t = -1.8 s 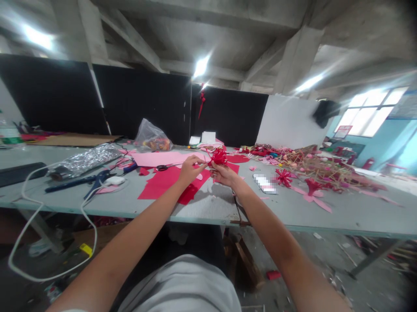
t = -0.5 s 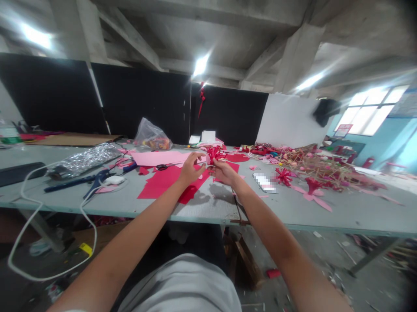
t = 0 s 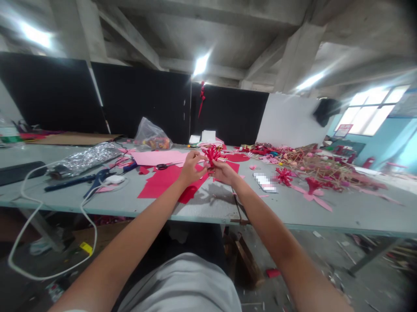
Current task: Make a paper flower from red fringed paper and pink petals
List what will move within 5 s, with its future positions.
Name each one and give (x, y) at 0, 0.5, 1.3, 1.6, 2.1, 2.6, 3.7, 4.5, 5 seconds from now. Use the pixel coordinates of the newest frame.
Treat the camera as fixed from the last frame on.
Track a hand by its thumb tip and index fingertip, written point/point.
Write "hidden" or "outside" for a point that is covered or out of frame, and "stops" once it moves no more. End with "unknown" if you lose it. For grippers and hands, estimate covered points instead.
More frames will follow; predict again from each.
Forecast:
red fringed paper flower on stem: (212, 155) (216, 153) (217, 153) (217, 155) (219, 154) (214, 155) (215, 165) (208, 183) (205, 181)
left hand: (206, 165)/(208, 161) (207, 167)/(207, 164) (207, 164)/(207, 164) (206, 164)/(206, 167) (207, 165)/(208, 164) (205, 165)/(206, 158) (199, 165)/(201, 164) stops
right hand: (212, 160)/(210, 162) (212, 161)/(214, 163) (212, 161)/(212, 163) (211, 162)/(210, 163) (214, 159)/(214, 162) (213, 160)/(213, 163) (216, 172)/(217, 168) (220, 179)/(211, 171) (215, 185)/(208, 175)

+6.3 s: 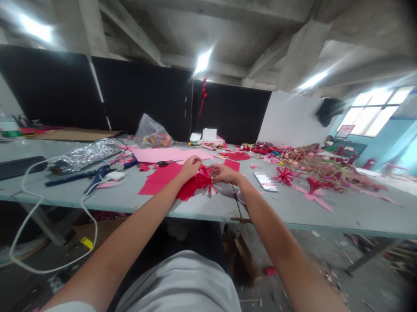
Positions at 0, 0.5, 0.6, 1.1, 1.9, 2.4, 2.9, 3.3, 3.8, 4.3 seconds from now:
red fringed paper flower on stem: (207, 179) (212, 173) (212, 173) (213, 173) (211, 175) (212, 175) (211, 174) (211, 174) (216, 170) (215, 165)
left hand: (200, 164)/(202, 162) (199, 164)/(201, 162) (200, 167)/(201, 163) (200, 170)/(201, 165) (204, 166)/(206, 166) (204, 166)/(206, 166) (201, 165)/(202, 163) (198, 174)/(198, 170) (204, 180)/(204, 171) (208, 175)/(207, 171)
right hand: (212, 183)/(205, 171) (214, 181)/(208, 169) (212, 181)/(208, 170) (214, 181)/(209, 167) (215, 181)/(209, 168) (212, 181)/(208, 171) (213, 181)/(208, 171) (213, 181)/(208, 171) (214, 180)/(213, 172) (213, 174)/(214, 168)

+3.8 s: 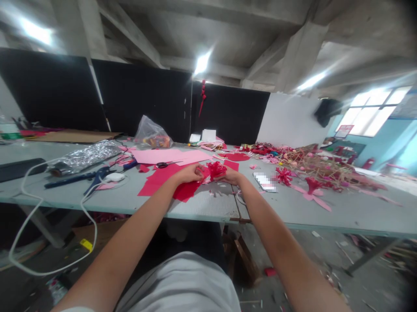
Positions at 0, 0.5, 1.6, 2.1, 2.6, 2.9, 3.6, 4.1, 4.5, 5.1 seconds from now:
red fringed paper flower on stem: (215, 171) (214, 166) (213, 162) (214, 162) (214, 160) (213, 160) (213, 160) (214, 160) (215, 158) (209, 159)
left hand: (203, 180)/(204, 172) (207, 176)/(207, 172) (206, 172)/(209, 169) (207, 171)/(207, 168) (207, 169)/(206, 168) (207, 168)/(206, 168) (206, 167)/(206, 169) (205, 167)/(205, 166) (206, 165)/(206, 163) (210, 168)/(209, 166)
right hand: (214, 181)/(213, 172) (212, 175)/(213, 169) (211, 170)/(212, 167) (210, 169)/(210, 166) (210, 167)/(211, 164) (210, 167)/(211, 164) (210, 167)/(211, 164) (209, 167)/(211, 164) (212, 165)/(213, 162) (212, 167)/(214, 164)

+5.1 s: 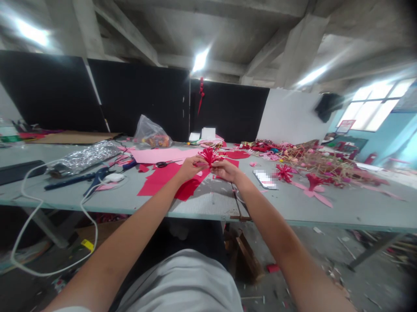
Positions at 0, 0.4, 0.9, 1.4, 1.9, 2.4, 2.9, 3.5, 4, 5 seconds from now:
red fringed paper flower on stem: (208, 158) (210, 153) (211, 151) (211, 152) (211, 155) (213, 157) (215, 161) (212, 174) (214, 176) (224, 178)
thin white tape roll: hidden hidden hidden hidden hidden hidden (242, 195) (242, 195) (242, 195) (250, 198)
left hand: (209, 167)/(208, 165) (207, 163)/(199, 159) (206, 163)/(208, 163) (206, 163)/(206, 163) (205, 166)/(208, 162) (207, 168)/(207, 165) (193, 163)/(197, 159) (200, 169)/(207, 164) (198, 166)/(204, 162) (198, 164)/(202, 161)
right hand: (212, 166)/(213, 162) (211, 164)/(216, 159) (210, 163)/(214, 159) (211, 161)/(213, 159) (212, 165)/(214, 157) (212, 166)/(214, 161) (213, 170)/(212, 158) (218, 179)/(209, 166) unknown

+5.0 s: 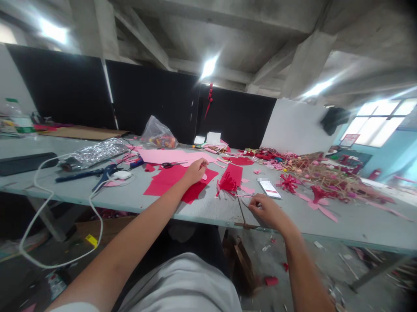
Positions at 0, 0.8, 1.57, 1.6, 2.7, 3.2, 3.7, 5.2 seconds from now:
thin white tape roll: (255, 206) (227, 190) (220, 218) (219, 219) (223, 226) (211, 238) (207, 240) (279, 212)
left hand: (204, 167)/(208, 165) (223, 199)/(231, 186) (206, 229)/(214, 230) (206, 230)/(214, 231) (205, 240)/(215, 241) (199, 249)/(207, 259) (197, 246)/(203, 258) (189, 219)/(181, 232)
right hand: (250, 205)/(252, 208) (227, 205)/(226, 205) (213, 236)/(210, 235) (213, 236)/(211, 235) (213, 244)/(206, 247) (207, 257)/(202, 268) (206, 250)/(202, 266) (264, 206)/(266, 203)

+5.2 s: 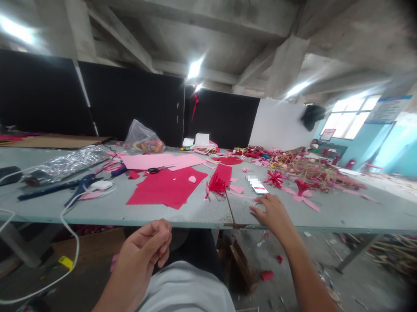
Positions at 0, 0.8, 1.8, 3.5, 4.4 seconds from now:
pink paper petal: (234, 179) (233, 179) (188, 268) (196, 277) (185, 257)
small piece of white tape: hidden (157, 228) (175, 255) (179, 266) (177, 257)
left hand: (171, 227)/(164, 241) (160, 228)/(159, 229) (166, 258)/(164, 269) (169, 271)/(180, 275) (170, 253)/(174, 245)
right hand: (252, 203)/(254, 200) (237, 184)/(233, 182) (200, 264)/(209, 267) (202, 284)/(209, 291) (199, 262)/(201, 258)

